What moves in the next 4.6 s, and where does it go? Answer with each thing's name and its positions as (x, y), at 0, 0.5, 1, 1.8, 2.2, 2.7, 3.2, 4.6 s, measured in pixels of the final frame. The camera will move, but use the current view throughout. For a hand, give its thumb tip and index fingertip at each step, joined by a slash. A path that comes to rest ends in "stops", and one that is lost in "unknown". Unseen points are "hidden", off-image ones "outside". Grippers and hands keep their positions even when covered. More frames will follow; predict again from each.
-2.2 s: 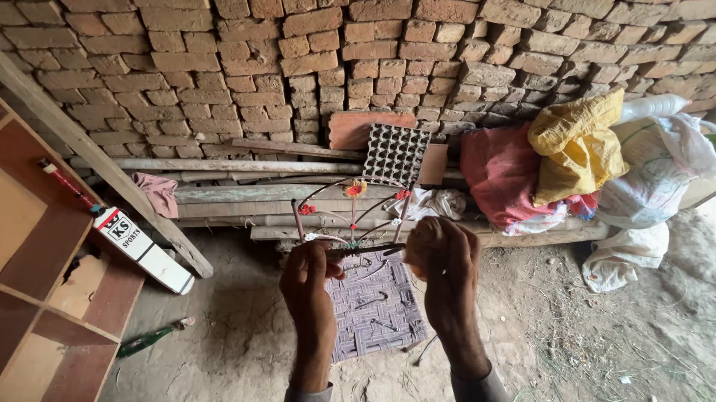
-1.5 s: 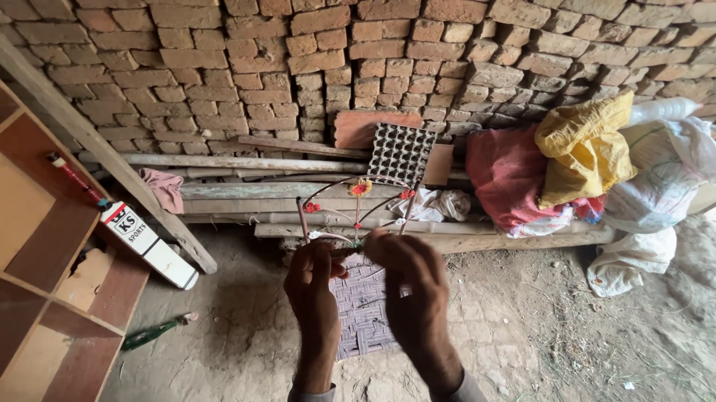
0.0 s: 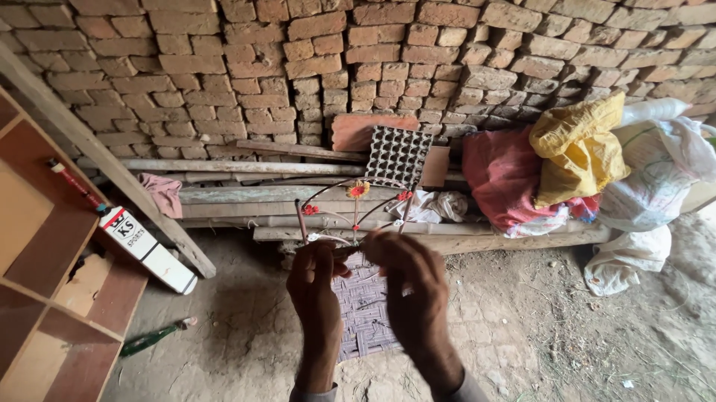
dark metal hook bolt: (365, 248) (367, 250) (368, 255) (366, 255) (378, 250) (379, 253) (382, 261) (369, 254)
crumpled tan and orange rag: (378, 246) (387, 242) (353, 271) (381, 266) (372, 260) (411, 253) (400, 254) (385, 260)
left hand: (324, 250)/(333, 246) (326, 251)/(335, 250) (325, 255)/(335, 253) (344, 255)/(350, 257) (351, 261)/(354, 255) (353, 260)/(357, 250) (359, 261)/(363, 255) (336, 251)/(344, 257)
right hand: (389, 261)/(385, 243) (401, 259)/(397, 241) (366, 284)/(363, 261) (384, 268)/(389, 248) (362, 287)/(363, 254) (420, 256)/(428, 230) (401, 258)/(408, 240) (380, 269)/(388, 243)

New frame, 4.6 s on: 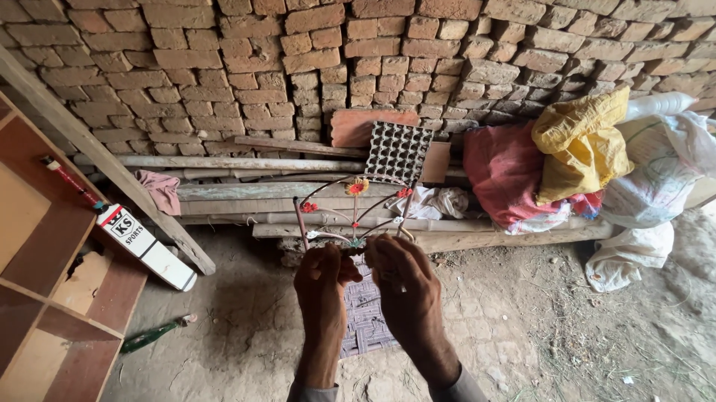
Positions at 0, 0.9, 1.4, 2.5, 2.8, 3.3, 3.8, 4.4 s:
dark metal hook bolt: (365, 250) (376, 251) (376, 256) (383, 246) (377, 240) (376, 246) stops
crumpled tan and orange rag: (380, 257) (379, 264) (387, 266) (396, 259) (374, 251) (401, 254) (383, 257) (378, 262)
left hand: (332, 247)/(340, 253) (345, 254)/(356, 253) (368, 263)/(372, 253) (354, 261)/(359, 253) (350, 258)/(356, 250) stops
right hand: (375, 266)/(383, 239) (373, 266)/(383, 243) (379, 265)/(389, 244) (389, 267)/(404, 241) (370, 272)/(385, 234) (407, 253)/(416, 236) (379, 264)/(391, 239) (374, 274)/(383, 245)

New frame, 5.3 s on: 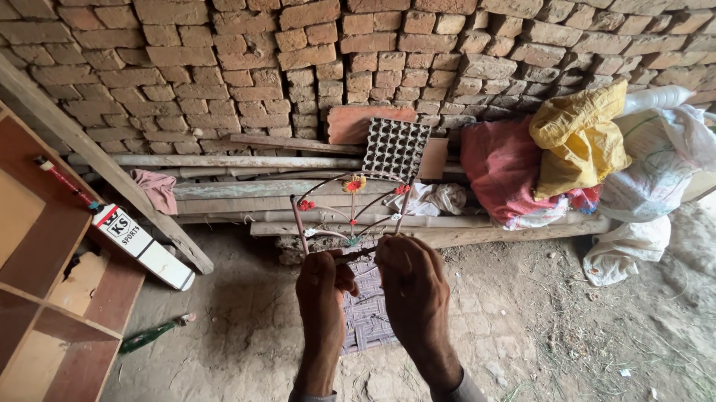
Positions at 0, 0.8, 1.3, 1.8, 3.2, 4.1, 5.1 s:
crumpled tan and orange rag: (388, 256) (372, 263) (377, 268) (386, 266) (423, 258) (379, 274) (396, 265)
left hand: (324, 255)/(339, 255) (335, 258)/(353, 263) (360, 262)/(363, 263) (367, 263)/(363, 253) (352, 265)/(350, 254) (356, 265)/(352, 255) (347, 267)/(349, 263)
right hand: (385, 260)/(397, 238) (368, 277)/(381, 238) (374, 271)/(378, 247) (382, 264)/(389, 242) (426, 252)/(432, 235) (372, 272)/(375, 253) (389, 263)/(402, 238)

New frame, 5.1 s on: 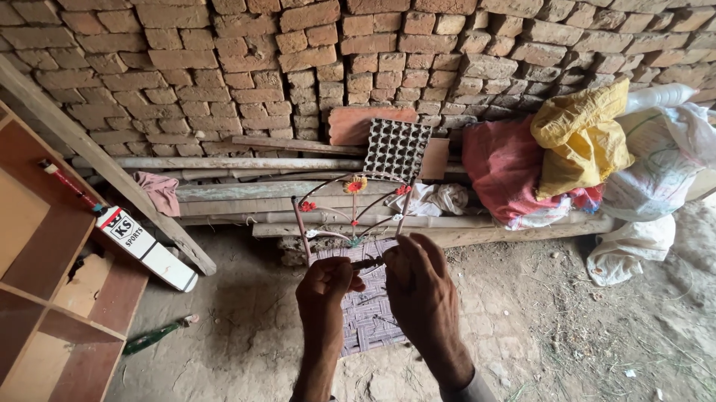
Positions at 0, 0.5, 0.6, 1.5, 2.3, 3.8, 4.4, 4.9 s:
crumpled tan and orange rag: (396, 266) (403, 269) (402, 270) (393, 274) (394, 275) (393, 270) (390, 263) (411, 250)
left hand: (347, 267)/(349, 264) (377, 272)/(348, 246) (377, 272)/(348, 250) (368, 263)/(349, 272) (369, 267)/(353, 275) (360, 272)/(367, 266) (358, 270)/(364, 261) (348, 268)/(355, 259)
right hand: (388, 263)/(401, 239) (396, 261)/(404, 249) (394, 261)/(404, 248) (384, 266)/(394, 253) (385, 266)/(395, 255) (388, 289)/(386, 254) (383, 262)/(388, 246) (410, 254)/(417, 243)

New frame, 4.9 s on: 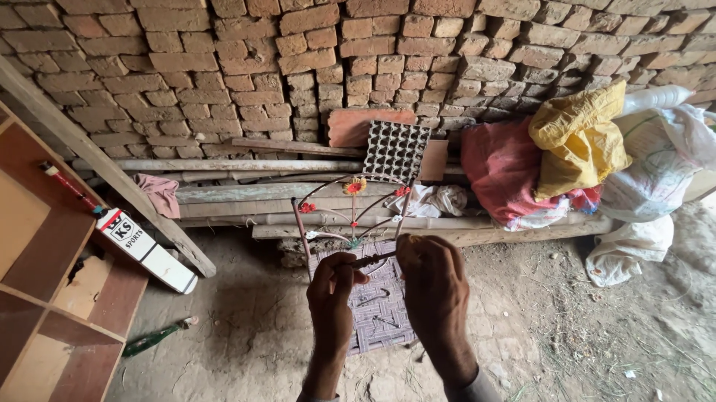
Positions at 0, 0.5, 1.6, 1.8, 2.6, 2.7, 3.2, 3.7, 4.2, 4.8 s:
crumpled tan and orange rag: (409, 250) (394, 258) (372, 269) (366, 271) (402, 272) (403, 273) (413, 277) (418, 278) (417, 278) (407, 275)
left hand: (348, 268)/(354, 260) (350, 271)/(357, 262) (351, 272)/(356, 265) (349, 273)/(354, 265) (337, 269)/(342, 259) (335, 268)/(341, 259) (335, 266)/(332, 249) (337, 267)/(338, 254) (331, 267)/(335, 257) (338, 270)/(342, 261)
right hand: (409, 254)/(416, 242) (389, 264)/(382, 249) (372, 276)/(377, 260) (363, 282)/(368, 267) (409, 264)/(403, 258) (411, 262)/(403, 249) (425, 262)/(412, 253) (439, 262)/(420, 241) (442, 266)/(418, 240) (420, 267)/(414, 240)

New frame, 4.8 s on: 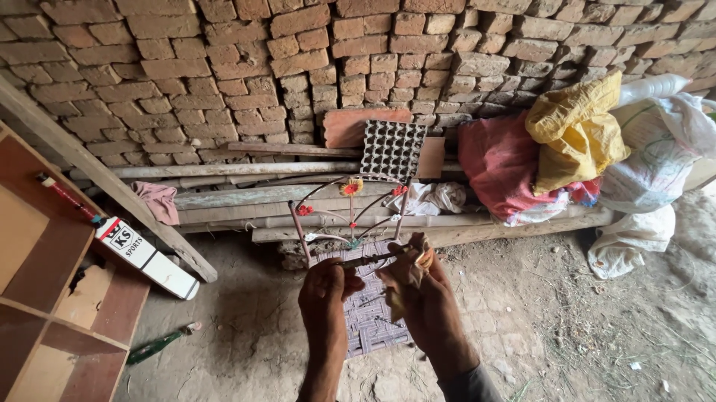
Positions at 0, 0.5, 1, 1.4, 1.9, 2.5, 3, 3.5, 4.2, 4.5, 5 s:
dark metal hook bolt: (378, 258) (387, 262) (389, 262) (394, 259) (393, 257) (393, 256) (394, 259) (395, 261) (394, 265) (390, 265) (384, 263)
crumpled tan and orange rag: (405, 272) (410, 274) (416, 273) (405, 276) (396, 280) (400, 278) (400, 279) (401, 281) (399, 285) (392, 287) (401, 292)
left hand: (337, 269)/(340, 261) (349, 271)/(355, 269) (352, 273)/(356, 261) (356, 274)/(362, 263) (353, 273)/(358, 264) (353, 271)/(356, 264) (362, 275)/(357, 260) (365, 280)/(359, 262) (360, 280)/(353, 262) (361, 279)/(354, 271) (350, 278)/(340, 268)
right hand: (417, 265)/(412, 238) (423, 262)/(416, 252) (432, 262)/(415, 258) (413, 270)/(403, 252) (403, 274)/(393, 259) (407, 272)/(397, 258) (407, 272)/(395, 263) (406, 273)/(396, 262) (406, 276)/(396, 261) (399, 280)/(384, 270) (405, 281)/(394, 277)

